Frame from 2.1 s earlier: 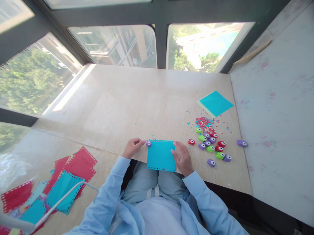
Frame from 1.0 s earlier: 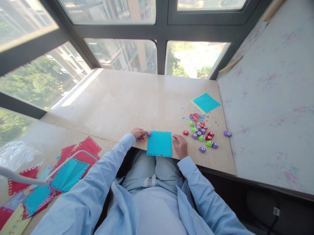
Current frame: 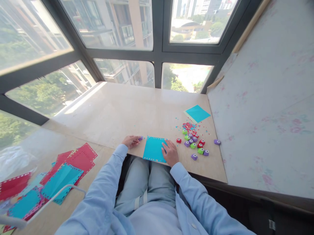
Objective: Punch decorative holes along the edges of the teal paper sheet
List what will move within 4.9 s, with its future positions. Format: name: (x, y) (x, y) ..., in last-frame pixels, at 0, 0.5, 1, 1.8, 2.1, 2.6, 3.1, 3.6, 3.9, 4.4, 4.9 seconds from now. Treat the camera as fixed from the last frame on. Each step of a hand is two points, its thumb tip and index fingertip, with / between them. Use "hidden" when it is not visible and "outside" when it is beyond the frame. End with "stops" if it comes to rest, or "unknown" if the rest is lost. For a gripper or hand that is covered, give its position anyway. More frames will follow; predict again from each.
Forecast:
purple craft punch: (140, 138) (128, 133) (121, 130) stops
red craft punch: (179, 140) (179, 140) (179, 140) (179, 140) (179, 140) (178, 143) (171, 143) stops
left hand: (141, 137)/(139, 138) (128, 131)/(126, 133) (121, 129)/(121, 133) (128, 134)/(128, 137) (139, 140)/(138, 143) (158, 144)/(155, 138) (160, 146)/(156, 137) (159, 145)/(157, 138) stops
right hand: (163, 148)/(161, 144) (165, 147)/(163, 142) (165, 145)/(164, 142) (170, 153)/(170, 149) (173, 150)/(177, 144) (178, 146)/(178, 140) (171, 145)/(170, 140) stops

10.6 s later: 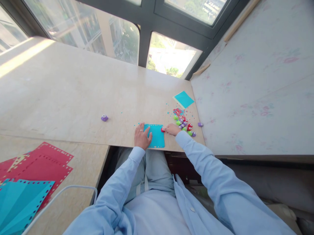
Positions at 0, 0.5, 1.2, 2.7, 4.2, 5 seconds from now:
red craft punch: (163, 130) (163, 130) (164, 129) (155, 142) (137, 127) (137, 127)
left hand: (151, 132)/(150, 127) (151, 133)/(150, 127) (151, 133)/(150, 127) (153, 142)/(153, 140) (136, 129)/(136, 125) (137, 130)/(136, 125)

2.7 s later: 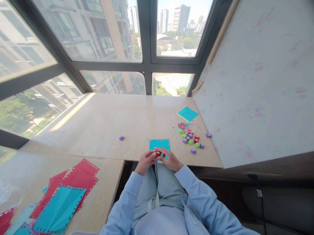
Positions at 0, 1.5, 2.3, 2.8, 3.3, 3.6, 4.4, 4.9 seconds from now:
teal paper sheet with punched edges: (160, 146) (160, 146) (159, 151) (158, 152) (160, 150) (160, 150) (160, 150) (159, 147)
red craft punch: (158, 153) (147, 143) stops
left hand: (156, 153)/(158, 152) (146, 145)/(146, 141) stops
right hand: (158, 157)/(154, 149) (171, 144)/(171, 141) (167, 144)/(164, 141) (165, 145)/(165, 142) (165, 143)/(164, 141) (165, 142)/(164, 140) (164, 142)/(163, 140) (161, 139)/(160, 137)

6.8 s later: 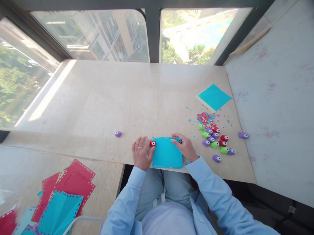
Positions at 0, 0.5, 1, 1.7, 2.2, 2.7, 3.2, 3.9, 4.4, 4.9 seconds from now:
red craft punch: (153, 144) (153, 144) (153, 145) (153, 145) (153, 145) (154, 145) (153, 145) (151, 144) (124, 144) (117, 143)
left hand: (153, 148)/(152, 140) (152, 147)/(150, 139) (144, 154)/(143, 149) (153, 141)/(148, 148) (155, 142)/(148, 147) (156, 143)/(148, 147) (157, 143)/(149, 147) (152, 142)/(146, 145) (122, 142)/(124, 146) (121, 145)/(127, 148)
right hand: (172, 139)/(171, 135) (177, 153)/(174, 145) (171, 157)/(169, 146) (174, 155)/(173, 144) (175, 155)/(174, 145) (177, 155)/(175, 144) (177, 155)/(176, 145) (177, 153)/(173, 148) (178, 153)/(173, 148) (180, 153)/(177, 148)

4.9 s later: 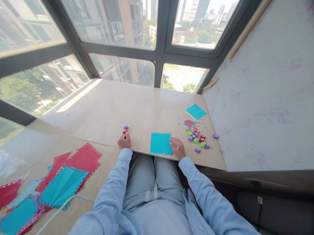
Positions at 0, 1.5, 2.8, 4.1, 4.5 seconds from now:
purple craft punch: (190, 139) hidden (175, 137) stops
left hand: (127, 134)/(131, 138) (131, 134)/(132, 138) (167, 137)/(168, 133) stops

